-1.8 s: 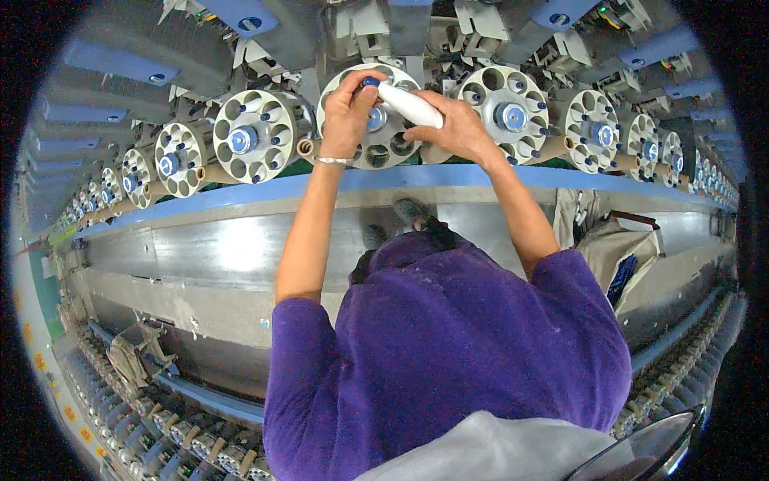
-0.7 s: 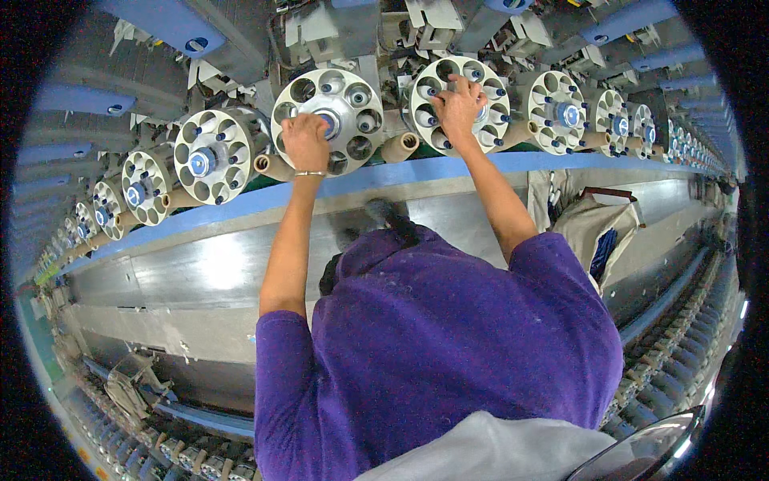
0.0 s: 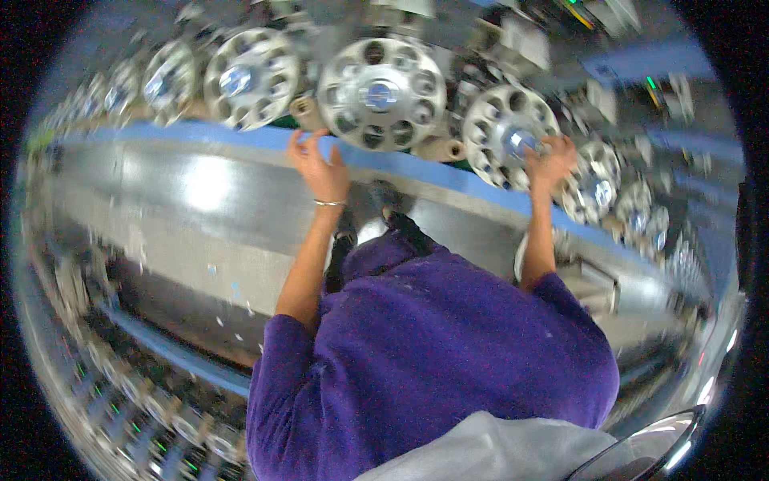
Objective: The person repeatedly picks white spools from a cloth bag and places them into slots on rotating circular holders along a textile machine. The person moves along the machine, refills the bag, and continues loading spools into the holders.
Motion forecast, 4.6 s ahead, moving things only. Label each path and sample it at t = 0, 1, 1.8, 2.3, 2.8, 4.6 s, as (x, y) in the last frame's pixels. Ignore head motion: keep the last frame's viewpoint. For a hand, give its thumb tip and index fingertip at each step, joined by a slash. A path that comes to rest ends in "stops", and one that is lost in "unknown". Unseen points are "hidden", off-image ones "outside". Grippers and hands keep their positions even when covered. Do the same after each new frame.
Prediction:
white yarn spool with blue tip: hidden hidden (290, 429) (263, 452) (218, 404) (297, 288)
bunch of white yarn spools: hidden hidden hidden (305, 425) (319, 442) (284, 309)
left hand: (334, 148)/(324, 131) (310, 440)/(303, 438) (300, 433)/(294, 431) (288, 426)/(293, 422) (306, 447)/(309, 438) (246, 287)/(266, 274)
right hand: (528, 147)/(546, 139) (288, 440)/(288, 446) (302, 428)/(298, 425) (267, 452)/(260, 445) (230, 408)/(222, 397) (388, 234)/(375, 223)

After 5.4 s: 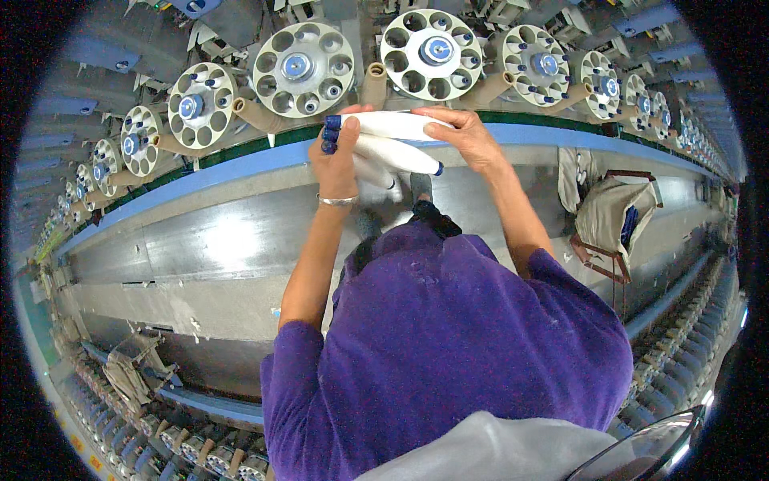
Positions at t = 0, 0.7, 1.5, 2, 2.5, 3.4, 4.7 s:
bunch of white yarn spools: (382, 142) (420, 112) (377, 100) (387, 84) (380, 47) hidden hidden
left hand: (354, 118)/(357, 109) (446, 95)/(438, 85) (378, 51)/(387, 69) (386, 30)/(386, 32) (393, 16)/(398, 14) (459, 26)/(469, 35) (378, 338)/(370, 336)
right hand: (433, 121)/(425, 118) (448, 101)/(450, 102) (398, 119)/(416, 114) (432, 56)/(425, 73) (403, 47)/(409, 68) (489, 19)/(486, 21) (362, 246)/(348, 247)

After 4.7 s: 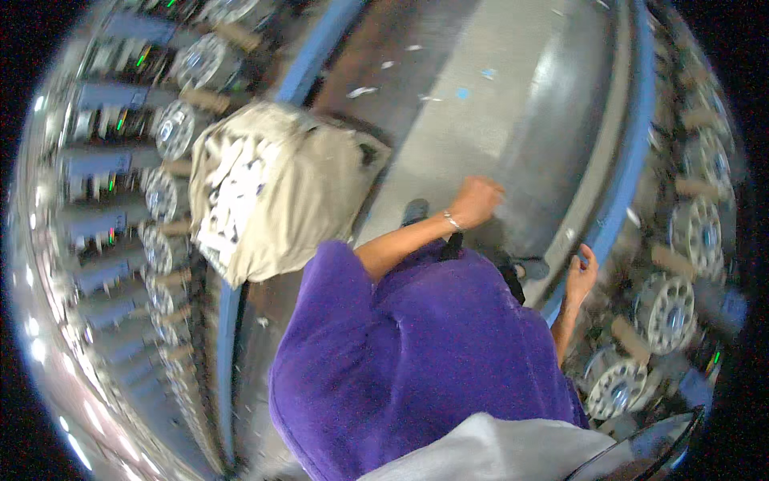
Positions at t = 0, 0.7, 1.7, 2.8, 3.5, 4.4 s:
white yarn spool with blue tip: hidden (271, 181) (310, 63) (672, 234) hidden hidden
bunch of white yarn spools: hidden (244, 209) (213, 176) (659, 218) (672, 234) (686, 275)
left hand: (495, 204)/(499, 196) (258, 212)/(247, 205) (205, 157)/(206, 153) (673, 204)/(668, 209) (696, 230)/(688, 231) (702, 275)/(696, 277)
right hand: (576, 260)/(583, 248) (273, 178)/(273, 176) (360, 72)/(358, 72) (669, 270)/(668, 268) (631, 379)/(626, 369) (669, 317)/(668, 311)

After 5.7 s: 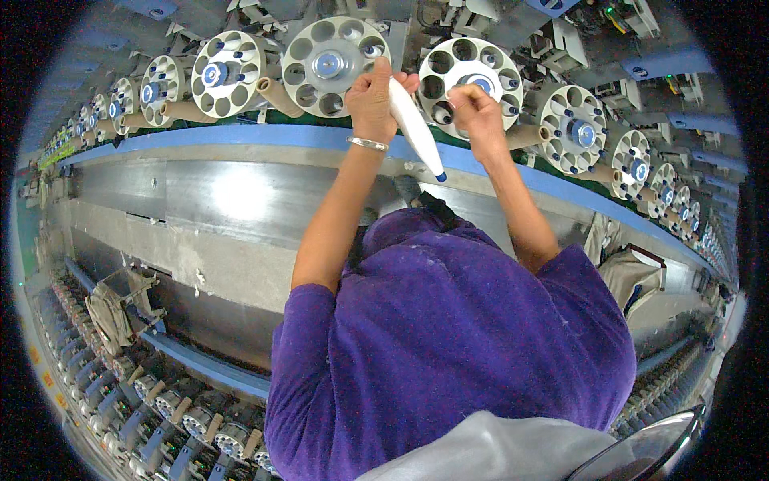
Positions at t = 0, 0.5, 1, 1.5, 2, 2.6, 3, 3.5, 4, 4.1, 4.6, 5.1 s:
bunch of white yarn spools: (413, 126) (422, 127) (443, 117) (439, 118) hidden hidden hidden hidden hidden hidden hidden hidden
thin white yarn spool with blue tip: (356, 113) (356, 113) (356, 113) (356, 113) (356, 113) (356, 113) (361, 111) (335, 121) (256, 226) (233, 237) (366, 122) (479, 71)
left hand: (378, 59)/(383, 75) (397, 59)/(397, 76) (410, 40)/(418, 59) (434, 125)/(431, 121) (483, 133)/(482, 135) (335, 204)/(330, 198) (382, 264)/(366, 259) (377, 254)/(361, 247) (240, 219)/(249, 207) (214, 233)/(222, 221) (262, 201)/(261, 183) (332, 214)/(331, 207)
right hand: (447, 99)/(442, 94) (450, 91)/(439, 101) (449, 135)/(442, 135) (487, 97)/(484, 101) (473, 93)/(472, 99) (402, 160)/(389, 153) (365, 121)/(365, 114) (355, 134)/(347, 127) (324, 222)/(334, 234) (350, 183)/(356, 191) (382, 151)/(383, 150) (480, 51)/(473, 50)

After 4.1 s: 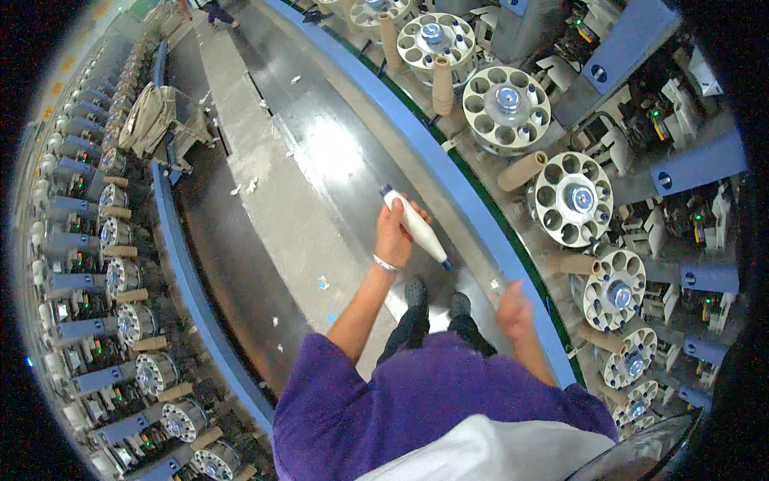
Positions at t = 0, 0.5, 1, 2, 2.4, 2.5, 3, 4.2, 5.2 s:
thin white yarn spool with blue tip: (416, 226) (586, 266) (619, 278) hidden hidden hidden hidden hidden hidden
left hand: (394, 201)/(405, 198) (488, 239)/(487, 221) (472, 283)/(474, 277) outside outside outside outside outside (257, 366)/(246, 353)
right hand: (518, 281)/(520, 292) (573, 290)/(567, 287) (631, 268)/(626, 263) (365, 451)/(357, 430) (339, 470)/(345, 452) (341, 463)/(345, 451) (335, 456)/(331, 454) (421, 430)/(419, 421) (193, 113)/(261, 35)

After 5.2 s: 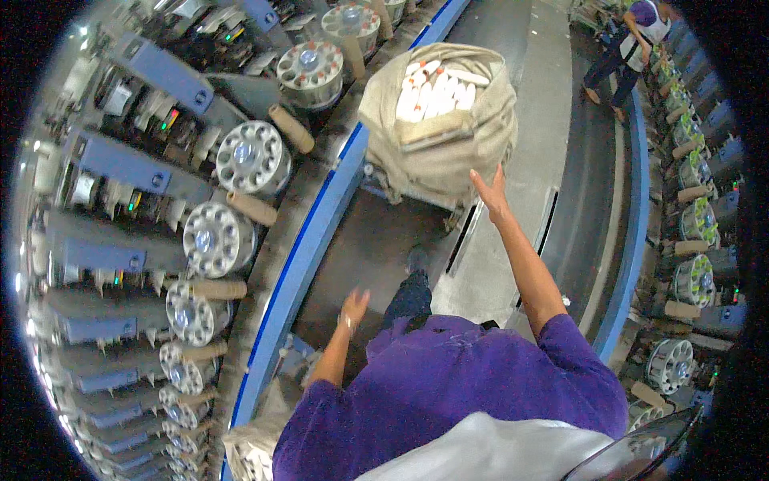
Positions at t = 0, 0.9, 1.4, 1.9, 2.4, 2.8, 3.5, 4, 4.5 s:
cloth bag cart of orange-tipped spools: (440, 120) (453, 78) (385, 14) stops
brown cardboard cone: (382, 18) (382, 18) (382, 18) (337, 38) (338, 35) (330, 52) (296, 43) (276, 19) (282, 13)
left hand: (371, 292)/(354, 287) (447, 100)/(409, 110) (377, 76)/(383, 83) (330, 85)/(336, 83) (329, 66)/(335, 64) (319, 54)/(314, 63) (288, 43)/(271, 57) (280, 28)/(262, 26) (290, 20)/(266, 22)
right hand: (468, 168)/(493, 158) (483, 85)/(512, 95) (405, 35)/(401, 25) (333, 57)/(330, 47) (348, 38)/(346, 35) (284, 57)/(281, 60) (261, 47)/(260, 50) outside outside

